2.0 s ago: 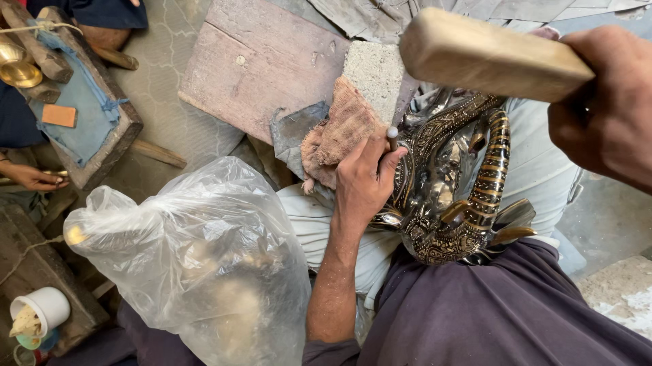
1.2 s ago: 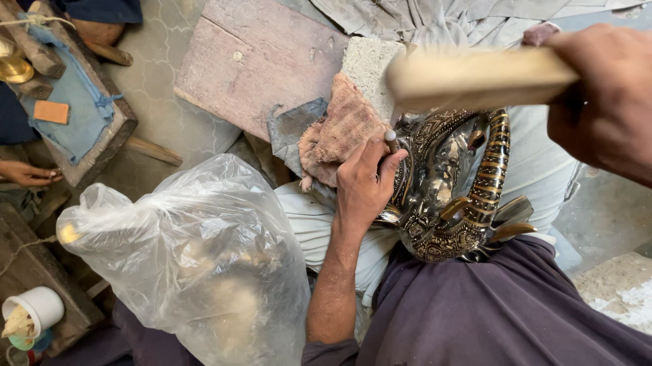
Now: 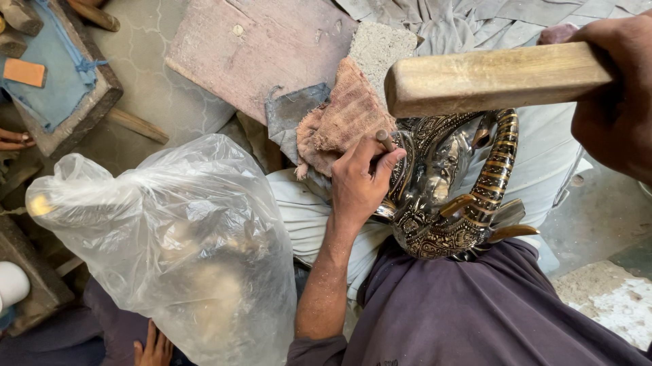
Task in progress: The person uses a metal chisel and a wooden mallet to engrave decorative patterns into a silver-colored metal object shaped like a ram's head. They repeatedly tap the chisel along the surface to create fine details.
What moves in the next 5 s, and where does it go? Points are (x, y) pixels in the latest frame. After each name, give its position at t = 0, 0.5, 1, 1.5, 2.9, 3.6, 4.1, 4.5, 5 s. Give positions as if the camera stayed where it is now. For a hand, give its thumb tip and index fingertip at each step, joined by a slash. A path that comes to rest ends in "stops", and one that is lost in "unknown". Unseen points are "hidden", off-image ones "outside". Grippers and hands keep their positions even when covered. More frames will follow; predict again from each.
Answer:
wooden mallet stick: (520, 77) (498, 93) (510, 78) (542, 34) (433, 129) (490, 74) (498, 91) (509, 87) (502, 118)
metal chisel: (387, 142) (391, 146) (390, 136) (391, 134) hidden (378, 154) (384, 153) (383, 161) (363, 158)
left hand: (401, 151)/(388, 142) (403, 151)/(390, 138) (404, 148)/(389, 141) (403, 144)/(391, 129) (387, 164)/(376, 161) (393, 161)/(374, 146) (397, 160)/(382, 148) (396, 166)/(381, 154) (385, 161)/(375, 148)
right hand: (594, 64)/(575, 36) (570, 66)/(545, 40) (568, 73)/(550, 57) (572, 66)/(555, 37) (492, 104)/(468, 64) (569, 63)/(538, 32) (554, 84)/(532, 73) (561, 81)/(546, 65) (580, 102)/(555, 77)

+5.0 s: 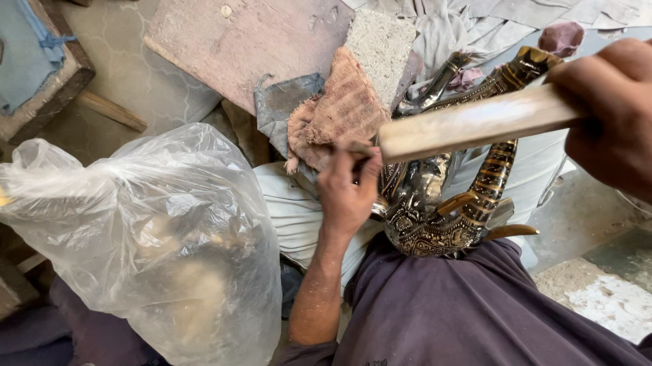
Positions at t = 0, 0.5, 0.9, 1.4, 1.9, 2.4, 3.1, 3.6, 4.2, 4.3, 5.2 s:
wooden mallet stick: (504, 116) (545, 65) (514, 89) (545, 46) (587, 12) (607, 46) (586, 99) (611, 94) (622, 140) (614, 138) (460, 55)
metal chisel: (361, 150) (394, 125) (396, 124) (398, 119) (395, 113) (325, 170) (287, 212) (298, 191) (298, 167) (301, 162) (364, 111)
left hand: (384, 154)/(374, 140) (402, 141)/(400, 109) (403, 137)/(398, 111) (404, 136)/(401, 108) (403, 129)/(395, 103) (345, 166)/(335, 158) (299, 213)/(286, 213) (318, 193)/(307, 181) (322, 168)/(307, 163) (326, 164)/(310, 156) (375, 126)/(361, 101)
right hand: (582, 104)/(561, 78) (597, 87)/(581, 65) (587, 84)/(576, 68) (579, 82)/(577, 69) (592, 69)/(598, 57) (572, 103)/(599, 81) (542, 124)/(555, 122) (568, 118)/(576, 109) (576, 111)/(584, 99) (570, 112)/(578, 97) (530, 60)/(506, 27)

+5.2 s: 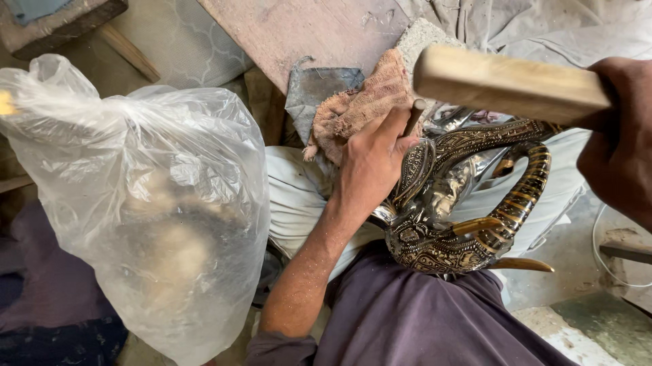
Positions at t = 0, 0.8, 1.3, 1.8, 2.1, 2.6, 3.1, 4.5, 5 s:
wooden mallet stick: (530, 87) (522, 104) (506, 104) (496, 118) (491, 118) (485, 129) (472, 117) (463, 124) (482, 127)
metal chisel: (413, 119) (402, 131) (398, 128) (396, 139) (394, 146) (391, 148) (389, 151) hidden (381, 158)
left hand: (419, 137)/(412, 109) (416, 139)/(398, 127) (411, 143)/(394, 137) (410, 148)/(393, 146) (408, 151)/(390, 149) (407, 156)/(389, 157) (403, 156)/(388, 159) (397, 160)/(385, 164) (393, 165)/(386, 164)
right hand: (598, 110)/(589, 71) (593, 114)/(593, 84) (586, 118)/(577, 92) (577, 120)/(571, 86) (561, 126)/(560, 91) (555, 124)/(551, 97) (550, 113)/(552, 94) (539, 123)/(537, 89) (545, 128)/(539, 101)

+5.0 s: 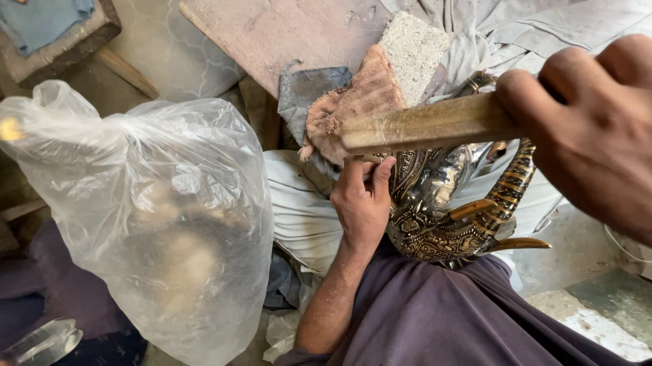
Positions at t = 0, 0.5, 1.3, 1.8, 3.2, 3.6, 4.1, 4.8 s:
wooden mallet stick: (464, 120) (451, 137) (451, 142) (413, 148) (424, 134) (434, 126) (398, 140) (398, 135)
metal chisel: (372, 159) hidden hidden hidden hidden hidden (374, 183) (374, 181)
left hand: (384, 165)/(377, 165) (385, 165)/(374, 163) (386, 172)/(374, 166) (384, 174)/(374, 168) (389, 179)/(378, 174) (388, 183)/(379, 177) (390, 184)/(377, 175) (390, 185)/(381, 180)
right hand: (525, 116)/(515, 90) (512, 111)/(496, 89) (468, 137)/(452, 116) (458, 153)/(437, 119) (425, 129)/(415, 116) (433, 121)/(421, 112) (428, 126)/(421, 117) (436, 127)/(420, 114)

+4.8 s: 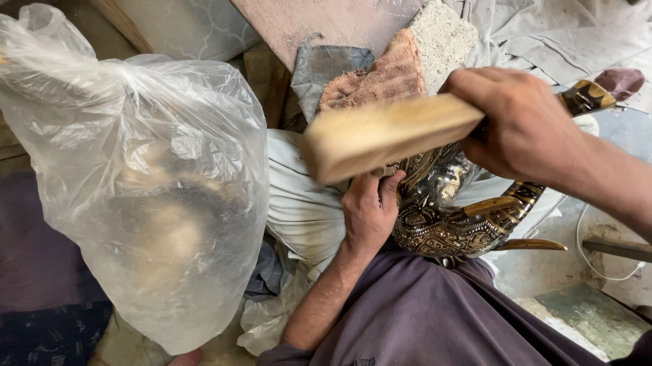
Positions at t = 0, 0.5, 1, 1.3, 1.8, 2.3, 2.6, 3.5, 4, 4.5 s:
wooden mallet stick: (423, 126) (460, 126) (446, 129) (436, 135) (494, 99) (608, 85) (590, 88) (575, 91) (630, 50) (575, 91)
metal chisel: (384, 171) hidden hidden hidden (359, 133) (446, 95) (454, 99) stops
left hand: (401, 177)/(391, 172) (402, 179)/(393, 167) (401, 181)/(399, 167) (400, 179)/(395, 172) (380, 144)/(369, 142) (450, 123)/(449, 89) (449, 124)/(458, 88) (446, 122)/(452, 89) (444, 121)/(445, 97) (443, 120)/(444, 98)
right hand: (463, 123)/(451, 107) (452, 119)/(455, 106) (462, 128)/(454, 109) (466, 131)/(454, 105) (549, 130)/(558, 83) (637, 129)/outside (651, 121)/outside (637, 129)/(644, 78) (647, 129)/(649, 85) outside/(648, 91)

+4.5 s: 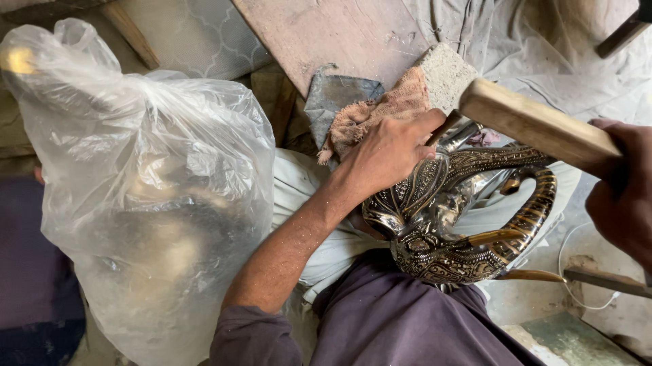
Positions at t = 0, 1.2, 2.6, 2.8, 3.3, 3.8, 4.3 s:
wooden mallet stick: (550, 129) (563, 119) (547, 121) (539, 122) (549, 108) (570, 83) (495, 82)
metal chisel: (442, 129) (441, 129) (426, 131) (425, 133) (420, 136) (418, 134) (398, 136)
left hand: (435, 147)/(436, 128) (438, 150)/(443, 118) (429, 153)/(428, 125) (420, 148)/(424, 125) (423, 154)/(424, 123) (422, 156)/(420, 120) (408, 154)/(398, 139)
right hand: (616, 166)/(611, 134) (617, 168)/(625, 132) (606, 147)/(616, 112) (597, 144)/(610, 110) (604, 153)/(616, 108) (597, 148)/(605, 107) (561, 122)/(564, 91)

